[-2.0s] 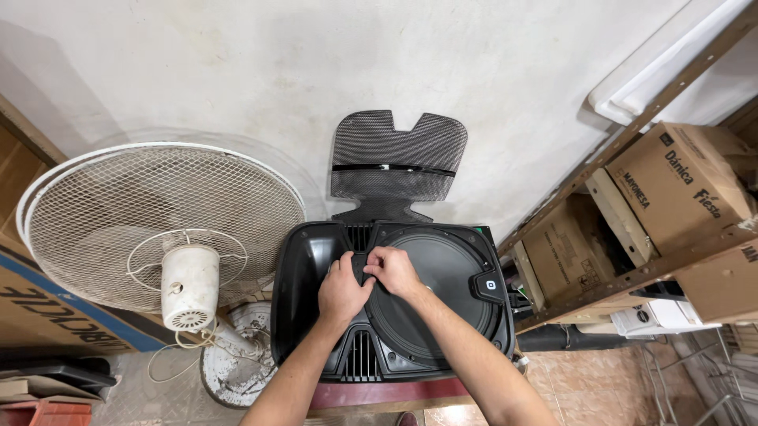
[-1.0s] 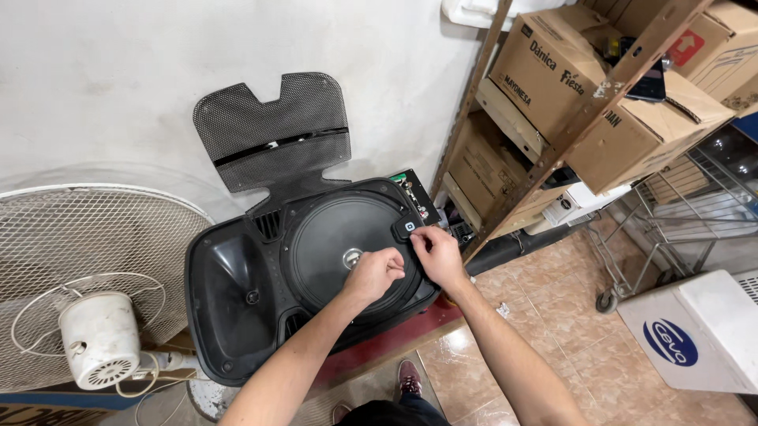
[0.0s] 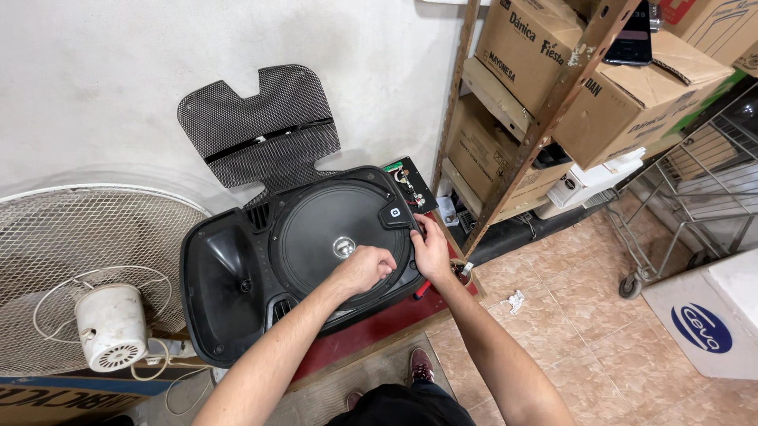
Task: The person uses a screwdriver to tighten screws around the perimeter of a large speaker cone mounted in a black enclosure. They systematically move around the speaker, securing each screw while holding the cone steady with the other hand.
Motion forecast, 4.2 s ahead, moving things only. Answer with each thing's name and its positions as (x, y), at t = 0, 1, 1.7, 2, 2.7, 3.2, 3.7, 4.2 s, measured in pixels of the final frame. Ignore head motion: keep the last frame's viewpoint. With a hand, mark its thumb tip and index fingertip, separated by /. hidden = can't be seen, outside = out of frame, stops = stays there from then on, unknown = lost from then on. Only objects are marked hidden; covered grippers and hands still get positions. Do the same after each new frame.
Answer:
red and blue screwdriver: (424, 288) (424, 288) (424, 288) (424, 288) (429, 279) (422, 282) (457, 254) (410, 187)
left hand: (390, 270)/(393, 270) (387, 283)/(389, 286) (388, 287)/(391, 282) (411, 292)/(414, 288) (435, 286)/(421, 278) (429, 295)/(422, 283) (471, 263)/(460, 245) (407, 201)/(401, 178)
right hand: (412, 231)/(414, 214) (413, 230)/(415, 214) (420, 232)/(425, 221) (439, 241)/(440, 237) (461, 294)/(460, 295) (468, 303)/(465, 303) (456, 269)/(444, 251) (404, 206)/(405, 179)

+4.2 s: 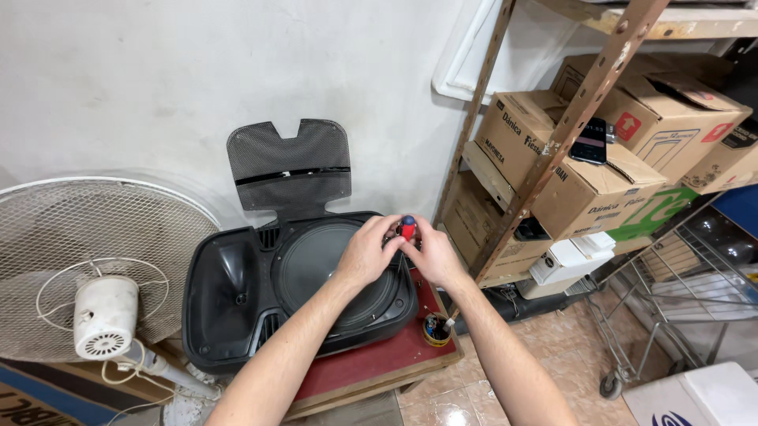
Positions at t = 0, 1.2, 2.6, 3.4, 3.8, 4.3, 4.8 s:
red and blue screwdriver: (407, 230) (406, 209) (392, 214) (389, 220) (390, 218) (389, 222) (394, 225)
left hand: (403, 238)/(402, 218) (398, 259)/(392, 230) (395, 248)/(387, 230) (389, 235)/(387, 234) (390, 236)/(390, 237) stops
right hand: (400, 242)/(404, 221) (398, 215)/(402, 195) (383, 218)/(393, 201) (388, 210)/(388, 201) (383, 210)/(382, 198) (387, 214)/(386, 210) (386, 215)/(401, 210)

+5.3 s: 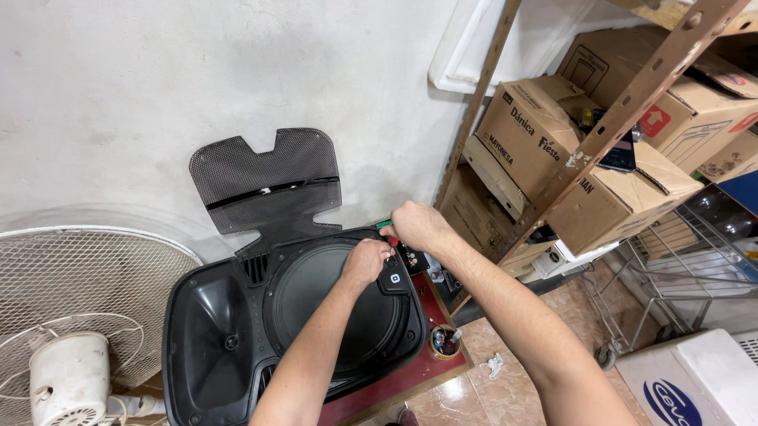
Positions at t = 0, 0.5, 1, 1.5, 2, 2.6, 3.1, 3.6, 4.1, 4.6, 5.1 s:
left hand: (393, 252)/(392, 254) (389, 252)/(391, 252) (352, 318)/(345, 291) (349, 323)/(343, 305) stops
right hand: (385, 235)/(400, 231) (383, 237)/(393, 233) (396, 236)/(390, 246) (389, 246)/(393, 242) (390, 244)/(389, 241) (397, 242)/(391, 242) (393, 246)/(402, 235) (395, 238)/(399, 241) (406, 245)/(406, 235) (392, 239)/(401, 247) (403, 234)/(400, 237)

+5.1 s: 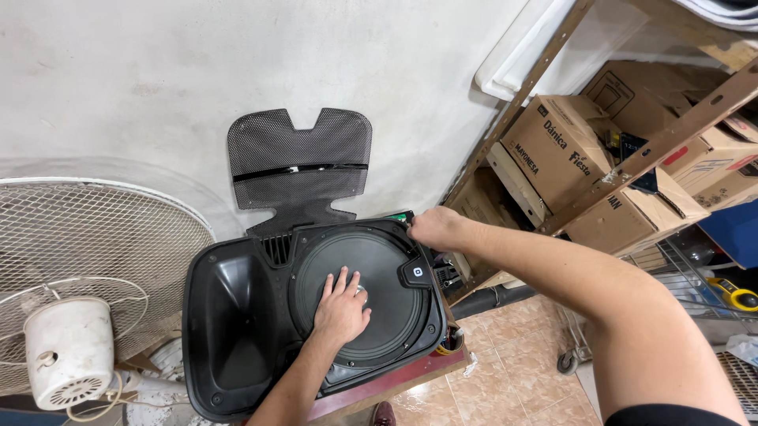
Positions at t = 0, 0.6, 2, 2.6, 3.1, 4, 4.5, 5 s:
right hand: (428, 233)/(423, 235) (413, 243)/(427, 240) (420, 249)/(429, 241) (427, 236)/(431, 239) (413, 243)/(424, 239) (420, 243)/(421, 243) (422, 229)/(432, 239) (419, 243)/(425, 242)

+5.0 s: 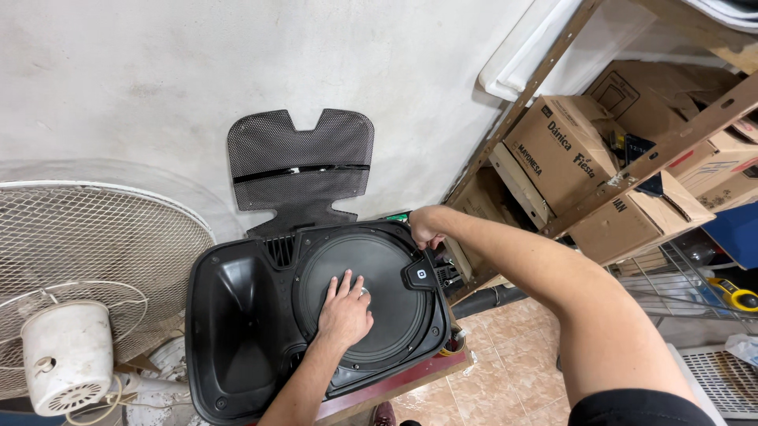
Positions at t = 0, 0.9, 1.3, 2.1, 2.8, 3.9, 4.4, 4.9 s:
red and blue screwdriver: hidden hidden hidden hidden hidden hidden (405, 241) (422, 234)
left hand: (369, 313)/(366, 295) (367, 311)/(367, 293) (366, 314)/(366, 295) (366, 314)/(365, 294) (369, 312)/(368, 293) (368, 312)/(367, 294) (368, 317)/(367, 298) (442, 236)/(437, 221)
right hand: (420, 247)/(426, 246) (419, 251)/(429, 252) (429, 239)/(435, 245) (433, 246)/(436, 247) (416, 251)/(427, 249) (419, 252)/(430, 248) (406, 249)/(400, 242) (413, 241)/(420, 241)

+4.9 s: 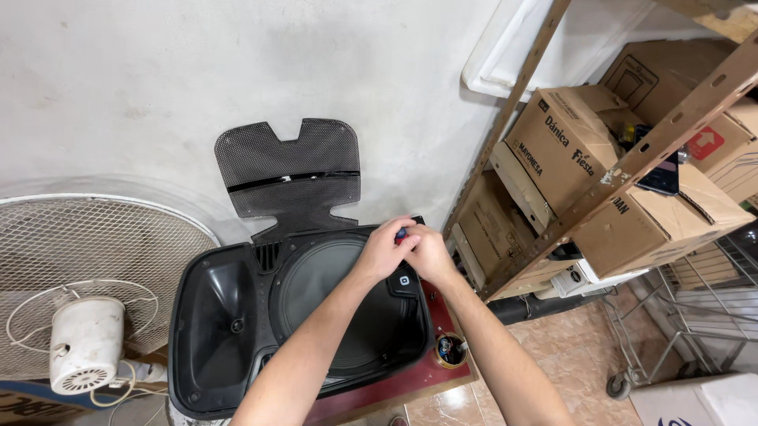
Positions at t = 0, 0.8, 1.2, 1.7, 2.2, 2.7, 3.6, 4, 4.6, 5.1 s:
red and blue screwdriver: (402, 234) (391, 224) (392, 222) (396, 219) (402, 236) hidden hidden hidden (391, 254) (413, 243)
left hand: (418, 236)/(415, 221) (388, 204)/(392, 213) (392, 203)/(396, 214) (400, 205)/(406, 216) (407, 219)/(405, 234) (393, 212)/(400, 224) (386, 211)/(394, 222) (422, 220)/(420, 231) (394, 263)/(391, 252) (320, 261)/(310, 232)
right hand: (395, 242)/(402, 242) (385, 272)/(407, 237) (386, 272)/(408, 238) (383, 283)/(410, 243) (388, 290)/(416, 253) (388, 288)/(415, 251) (388, 287)/(416, 251) (394, 281)/(414, 246) (386, 267)/(391, 252) (415, 252)/(421, 242)

